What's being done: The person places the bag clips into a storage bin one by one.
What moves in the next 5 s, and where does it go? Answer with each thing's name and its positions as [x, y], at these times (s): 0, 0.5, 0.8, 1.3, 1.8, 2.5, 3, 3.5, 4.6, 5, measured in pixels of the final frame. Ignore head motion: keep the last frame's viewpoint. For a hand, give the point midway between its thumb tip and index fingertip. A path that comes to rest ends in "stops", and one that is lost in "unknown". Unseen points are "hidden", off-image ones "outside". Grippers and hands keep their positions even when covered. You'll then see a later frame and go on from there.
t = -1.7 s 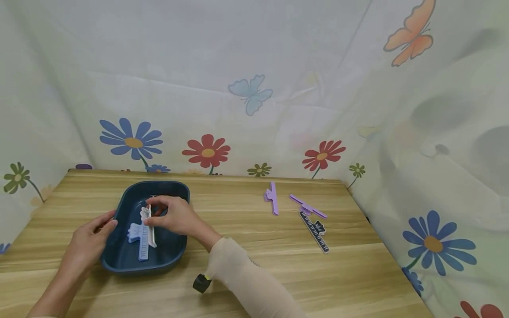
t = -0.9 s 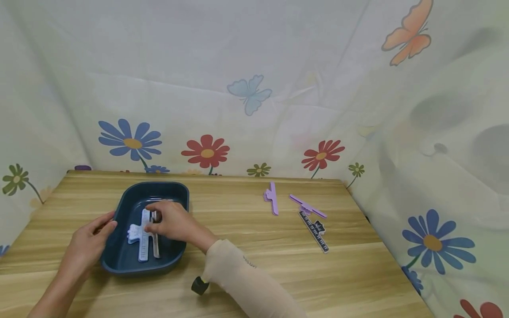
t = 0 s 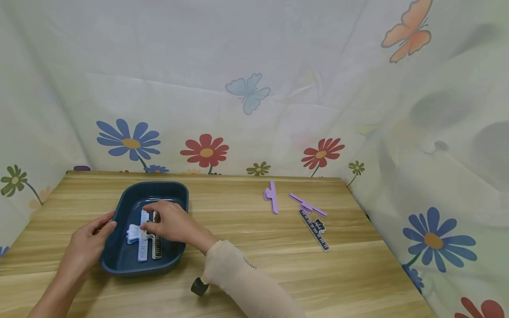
right hand: [140, 217] [136, 208] [134, 198] [132, 184] [133, 182] [157, 180] [179, 177] [201, 175] [246, 176] [261, 180]

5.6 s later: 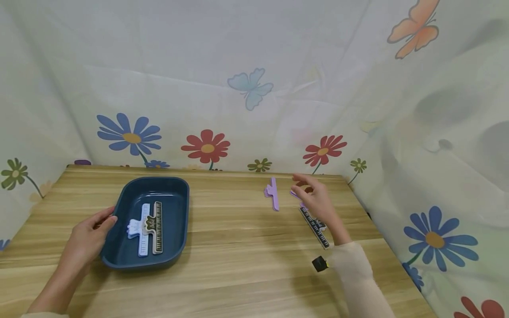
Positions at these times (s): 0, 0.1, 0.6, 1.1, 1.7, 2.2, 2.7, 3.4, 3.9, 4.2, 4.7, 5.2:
right hand: [287, 181] [291, 181] [304, 186] [316, 189] [322, 190] [319, 199] [317, 206] [313, 217] [313, 220] stops

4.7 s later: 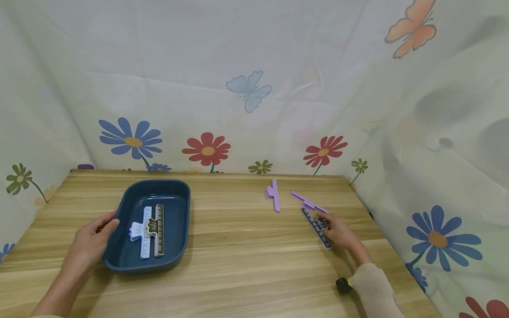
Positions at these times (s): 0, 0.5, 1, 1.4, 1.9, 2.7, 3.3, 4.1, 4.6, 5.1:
black piano-key bag clip with white back: [317, 228] [316, 229] [319, 230] [318, 230] [317, 229] [316, 229] [316, 229] [316, 224] [318, 219] [315, 216]
right hand: [313, 221] [312, 224] [314, 223] [313, 222] [311, 222] [310, 222] [309, 222] [310, 218] [312, 211] [309, 209]

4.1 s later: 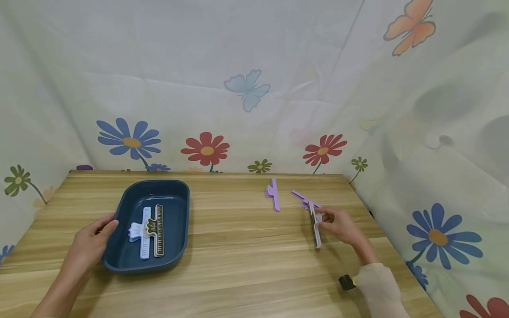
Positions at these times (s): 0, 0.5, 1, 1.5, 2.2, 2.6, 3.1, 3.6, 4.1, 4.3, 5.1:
black piano-key bag clip with white back: [316, 223] [317, 218] [315, 215] [309, 212] [295, 209] [287, 207] [277, 205] [263, 204] [251, 203] [246, 202] [212, 202]
right hand: [309, 217] [312, 210] [308, 208] [302, 205] [288, 202] [280, 200] [270, 197] [257, 195] [244, 196] [239, 195] [207, 195]

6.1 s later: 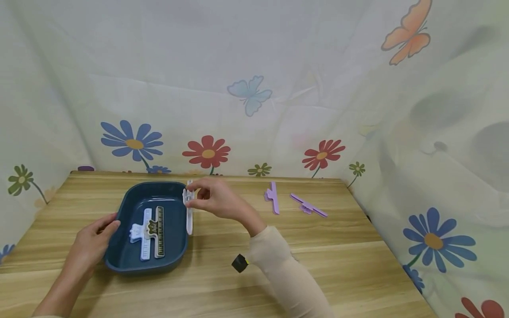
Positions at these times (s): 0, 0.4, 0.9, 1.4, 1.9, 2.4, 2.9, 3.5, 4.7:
black piano-key bag clip with white back: [188, 206] [178, 208] [167, 211] [164, 210] [162, 210] [162, 217] [164, 223] [164, 233] [167, 230]
right hand: [185, 198] [173, 200] [162, 202] [159, 200] [157, 200] [156, 207] [157, 214] [155, 217] [154, 209]

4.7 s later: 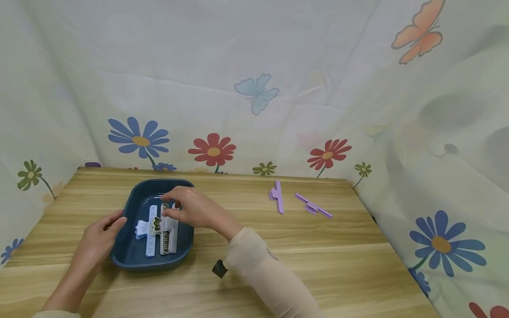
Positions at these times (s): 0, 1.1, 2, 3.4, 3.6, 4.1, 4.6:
right hand: [160, 206] [190, 195] [226, 190] [271, 194] [277, 194] [293, 196] [306, 198]

